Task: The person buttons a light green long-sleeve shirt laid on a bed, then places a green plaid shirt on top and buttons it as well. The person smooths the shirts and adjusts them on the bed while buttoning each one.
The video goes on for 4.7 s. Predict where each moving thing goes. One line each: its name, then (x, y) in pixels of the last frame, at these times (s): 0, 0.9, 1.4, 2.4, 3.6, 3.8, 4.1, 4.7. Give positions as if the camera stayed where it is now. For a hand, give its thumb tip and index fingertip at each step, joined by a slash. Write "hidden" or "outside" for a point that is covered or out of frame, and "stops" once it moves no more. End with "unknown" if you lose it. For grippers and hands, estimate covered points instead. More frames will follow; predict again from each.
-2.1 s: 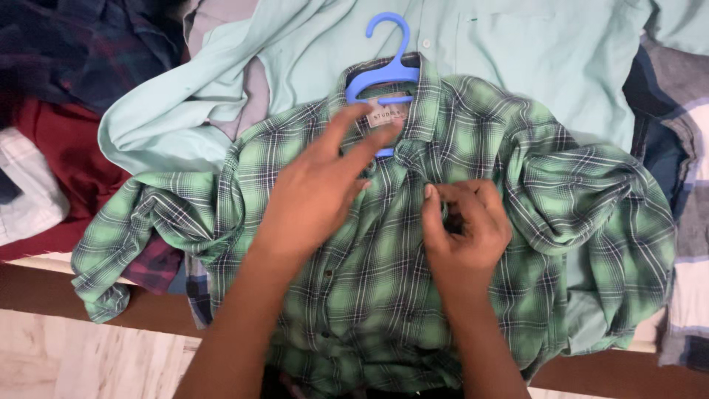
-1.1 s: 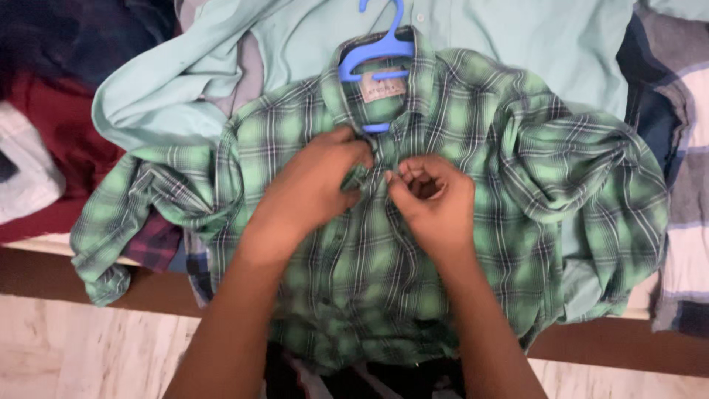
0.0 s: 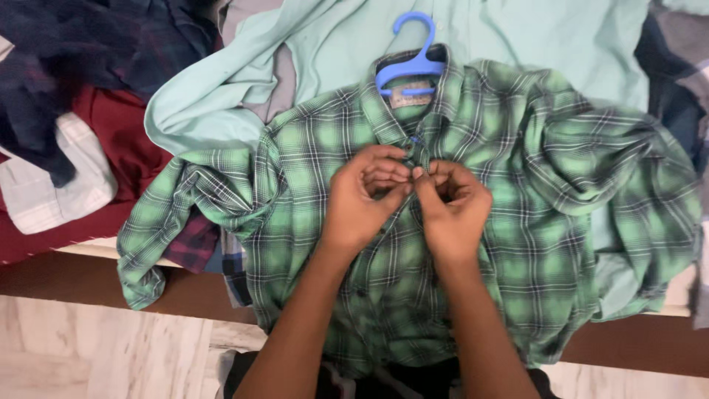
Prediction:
left hand: (410, 183)/(403, 155) (400, 180)/(389, 166) (402, 191)/(403, 175) (403, 184)/(398, 164) (399, 184)/(403, 172) (398, 183)/(403, 172) (400, 181)/(399, 170) (405, 185)/(408, 174)
right hand: (418, 174)/(421, 172) (414, 185)/(420, 175) (414, 185)/(420, 177) (412, 181)/(422, 178) (412, 188)/(414, 182) stops

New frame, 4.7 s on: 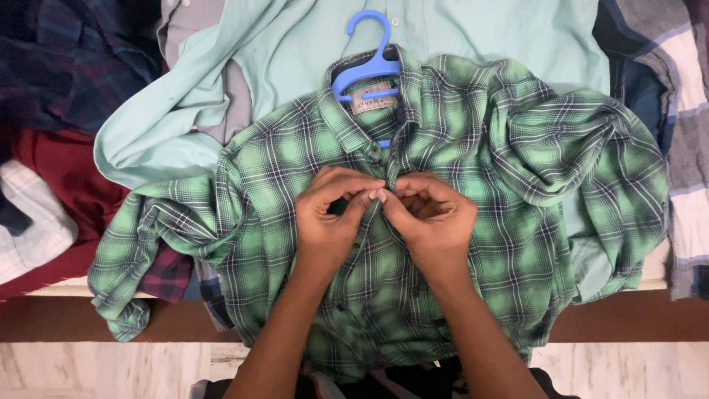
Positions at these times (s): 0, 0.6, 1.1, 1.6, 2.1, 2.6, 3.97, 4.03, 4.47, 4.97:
green plaid shirt: (374, 227) (375, 235) (372, 221) (371, 224) (368, 223) (366, 221) (359, 209) (358, 208) (379, 182) (406, 85)
blue plastic hanger: (374, 67) (374, 67) (374, 67) (374, 67) (374, 67) (374, 67) (374, 67) (374, 67) (355, 28) outside
left hand: (376, 192)/(377, 181) (380, 203)/(404, 167) (364, 187)/(367, 182) (369, 190)/(372, 182) (361, 190)/(378, 176) (372, 189)/(379, 176) (344, 159)/(346, 152) (339, 153)/(340, 145) (323, 135)/(323, 125) (332, 131)/(318, 112)
right hand: (385, 194)/(394, 186) (385, 207)/(396, 194) (382, 200)/(389, 189) (387, 197)/(394, 192) (387, 198)/(395, 197) (385, 200)/(391, 200) (374, 193)/(388, 191) (380, 173)/(392, 171) (378, 68)/(362, 14) outside

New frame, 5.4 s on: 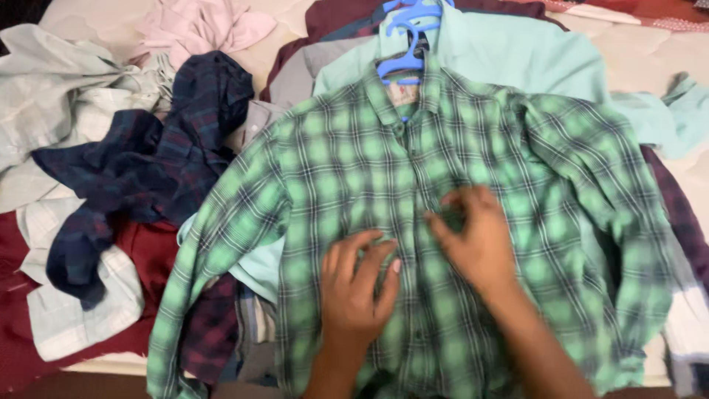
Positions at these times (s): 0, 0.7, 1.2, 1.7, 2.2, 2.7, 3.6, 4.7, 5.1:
green plaid shirt: (415, 227) (414, 252) (420, 257) (425, 250) (413, 246) (411, 253) stops
left hand: (393, 261)/(391, 240) (398, 234)/(399, 225) (415, 239)/(412, 228) (409, 260)/(408, 250) (410, 264)/(407, 255) stops
right hand: (431, 210)/(448, 198) (429, 225)/(433, 222) (423, 243)/(428, 238) (432, 261)/(439, 258) (421, 263)/(424, 259) (421, 268)/(424, 259) (414, 272)/(421, 263) (408, 277)/(417, 263) (416, 267)/(419, 255)

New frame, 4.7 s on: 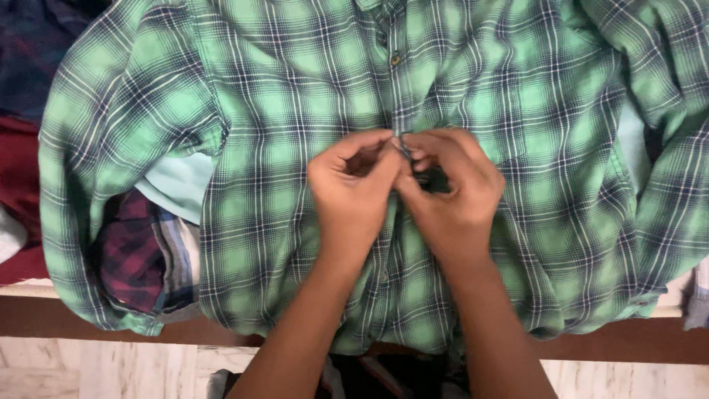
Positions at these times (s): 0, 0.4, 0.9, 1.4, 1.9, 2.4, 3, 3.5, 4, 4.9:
left hand: (395, 147)/(393, 135) (395, 142)/(396, 130) (399, 143)/(397, 127) (401, 144)/(398, 132) (401, 142)/(397, 132) (400, 141)/(373, 141) (397, 130)/(378, 124) (395, 128)/(377, 122) stops
right hand: (400, 159)/(412, 139) (411, 146)/(416, 127) (417, 146)/(421, 133) (418, 146)/(421, 135) (416, 144)/(419, 136) (418, 143)/(420, 131) (401, 152)/(423, 131) (401, 147)/(411, 131) (403, 157)/(408, 130) (408, 164)/(406, 132)

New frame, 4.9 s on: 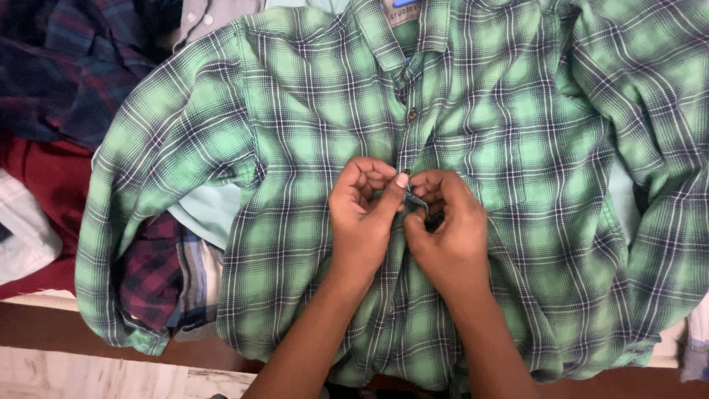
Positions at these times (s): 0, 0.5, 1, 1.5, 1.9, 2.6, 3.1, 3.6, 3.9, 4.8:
green plaid shirt: (408, 166) (413, 175) (433, 171) (437, 177) (437, 177) (440, 187) stops
left hand: (404, 177)/(393, 172) (412, 204)/(395, 161) (380, 214)/(405, 201) (431, 231)/(423, 199) (431, 226)/(423, 204) (410, 222)/(405, 222) (421, 245)/(424, 224) (419, 234)/(413, 221) (419, 236)/(411, 226) (423, 236)/(423, 223)
right hand: (416, 210)/(416, 181) (432, 225)/(436, 170) (514, 250)/(512, 201) (456, 258)/(481, 225) (455, 228)/(461, 222) (433, 234)/(444, 232) (433, 237)/(442, 230) (434, 235)/(441, 229) (435, 234)/(442, 233) (447, 233)/(448, 228)

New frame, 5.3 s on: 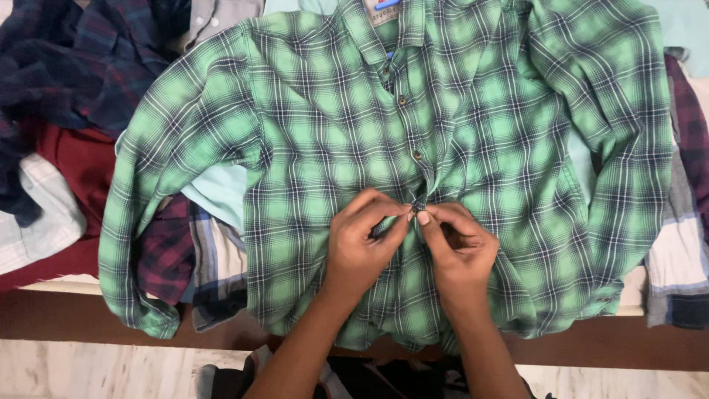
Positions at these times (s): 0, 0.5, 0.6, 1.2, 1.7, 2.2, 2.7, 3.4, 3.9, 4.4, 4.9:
green plaid shirt: (417, 171) (419, 168) (417, 167) (405, 172) (401, 181) (402, 184) (401, 182) (396, 177) (390, 175) (398, 173) (403, 171)
left hand: (409, 216)/(407, 205) (407, 216)/(410, 204) (406, 217)/(412, 204) (409, 227)/(422, 207) (404, 224)/(411, 219) (402, 226)/(420, 211) (411, 230)/(413, 217) (376, 211)/(382, 206) (365, 210)/(382, 205) (387, 274)/(386, 253) (389, 259)/(384, 251)
right hand: (422, 218)/(422, 209) (418, 219)/(424, 208) (419, 219)/(426, 208) (421, 229)/(429, 216) (426, 228)/(433, 222) (425, 230)/(431, 226) (422, 233)/(430, 230) (441, 239)/(440, 216) (471, 266)/(444, 216) (447, 230)/(458, 206) (443, 237)/(455, 236)

